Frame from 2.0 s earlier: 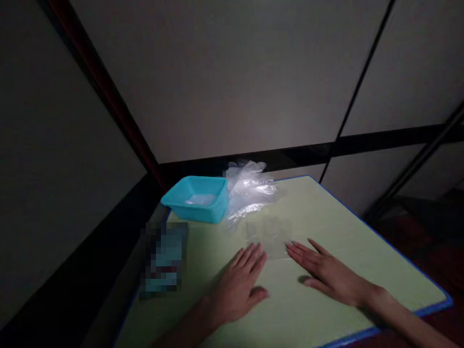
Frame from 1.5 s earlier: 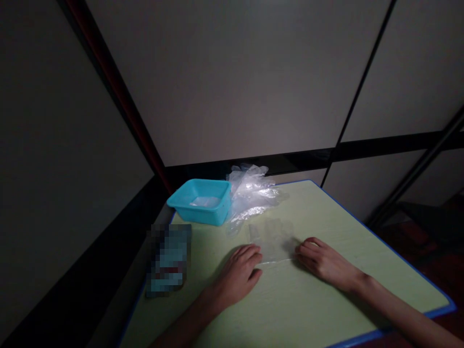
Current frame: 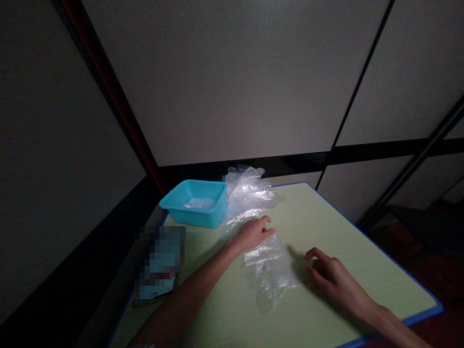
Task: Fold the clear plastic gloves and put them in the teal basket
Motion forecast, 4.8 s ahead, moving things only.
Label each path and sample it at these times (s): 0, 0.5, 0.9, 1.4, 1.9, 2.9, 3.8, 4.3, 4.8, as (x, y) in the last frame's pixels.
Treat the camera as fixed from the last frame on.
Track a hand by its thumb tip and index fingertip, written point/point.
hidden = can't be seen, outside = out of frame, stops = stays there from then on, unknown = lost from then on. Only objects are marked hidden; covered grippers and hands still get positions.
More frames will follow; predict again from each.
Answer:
clear plastic glove: (269, 268) (268, 263) (268, 263) (271, 263) (268, 261) (269, 263) (267, 261) (266, 259) (265, 256)
left hand: (274, 231)/(273, 227) (243, 251)/(251, 244) (243, 254)/(251, 247) (275, 274)/(268, 236) (269, 286)/(259, 241) (243, 239)/(257, 256) (244, 240)/(258, 257) (242, 240)/(248, 249) (242, 240)/(246, 249)
right hand: (307, 268)/(305, 267) (280, 263)/(274, 237) (282, 265)/(276, 237) (277, 267)/(272, 234) (277, 275)/(271, 238) (304, 287)/(307, 292) (296, 268)/(290, 268) (294, 265)/(286, 263) (295, 265)/(287, 264)

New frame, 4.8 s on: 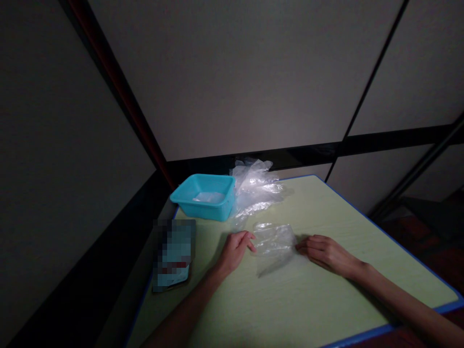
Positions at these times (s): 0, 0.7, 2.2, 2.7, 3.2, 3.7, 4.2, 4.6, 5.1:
clear plastic glove: (275, 247) (274, 234) (271, 239) (271, 238) (272, 238) (276, 239) (277, 238) (279, 238) (276, 240)
left hand: (253, 232)/(256, 241) (254, 233)/(250, 222) (313, 283)/(296, 240) unknown
right hand: (306, 257)/(297, 255) (294, 231)/(291, 230) (303, 242)/(296, 242) (303, 242)/(297, 243) (303, 243)/(299, 244) (303, 243)/(299, 246) (303, 243)/(299, 246) (307, 235)/(299, 237) (309, 253)/(298, 256)

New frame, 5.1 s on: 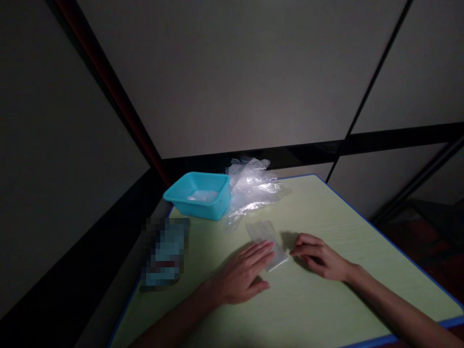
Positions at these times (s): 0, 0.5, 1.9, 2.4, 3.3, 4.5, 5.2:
left hand: (269, 288)/(276, 255) (274, 304)/(281, 262) (275, 306)/(284, 264) (255, 256)/(259, 233) (267, 270)/(273, 268) (268, 264)/(273, 265) (267, 261)/(276, 261)
right hand: (301, 257)/(289, 260) (301, 259)/(292, 265) (302, 264)/(285, 265) (300, 263)/(286, 265) (290, 261)/(295, 265) (289, 264)/(280, 259) (287, 267)/(277, 258)

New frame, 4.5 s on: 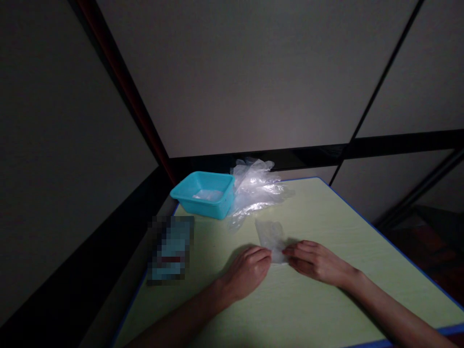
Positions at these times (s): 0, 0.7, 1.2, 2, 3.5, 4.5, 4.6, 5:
left hand: (271, 263)/(275, 264) (270, 260)/(278, 260) (265, 249)/(268, 244) (262, 243)/(253, 226) (256, 236)/(258, 229) (272, 254)/(271, 231) stops
right hand: (292, 263)/(283, 259) (290, 266)/(280, 257) (288, 258)/(278, 254) (276, 230)/(277, 226) (262, 261)/(257, 230) (267, 264)/(264, 228) stops

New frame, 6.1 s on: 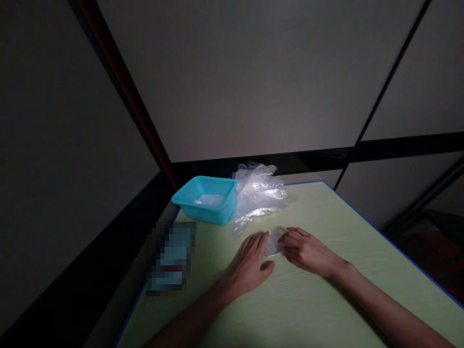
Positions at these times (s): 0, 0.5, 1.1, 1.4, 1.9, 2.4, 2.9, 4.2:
clear plastic glove: (274, 243) (277, 243) (275, 237) (265, 219) (219, 185) (206, 200) (213, 205) (214, 207)
left hand: (271, 264)/(271, 235) (269, 241)/(264, 247) (268, 245)/(268, 252) (240, 236)/(247, 231) (223, 227)/(230, 219) (222, 231)/(231, 222) (223, 231)/(232, 223) (225, 232)/(234, 223)
right hand: (286, 250)/(283, 255) (283, 238)/(285, 236) (277, 245)/(280, 235) (267, 225)/(274, 224) (223, 184)/(223, 185) (219, 190)/(207, 192) (216, 196)/(214, 201) (224, 205)/(223, 211)

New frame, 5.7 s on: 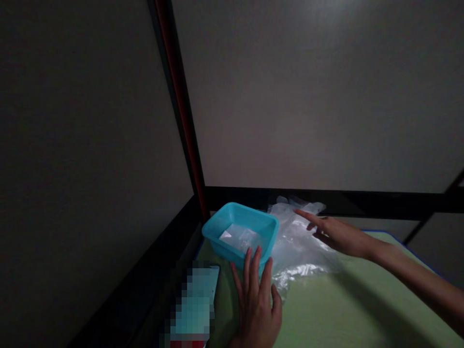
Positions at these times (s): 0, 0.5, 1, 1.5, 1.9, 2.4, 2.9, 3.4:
clear plastic glove: (302, 237) (320, 226) (360, 331) outside outside outside outside outside
left hand: (265, 284)/(273, 262) (265, 282)/(272, 260) (324, 321)/(333, 330) outside/(341, 347) (322, 319)/(322, 330) (332, 313)/(317, 319) (324, 322)/(310, 306) (325, 327)/(316, 306)
right hand: (315, 233)/(296, 211) (320, 205)/(314, 208) (389, 319)/(376, 289) (367, 335)/(354, 276) outside outside (381, 326)/(364, 301) (410, 347)/(378, 310)

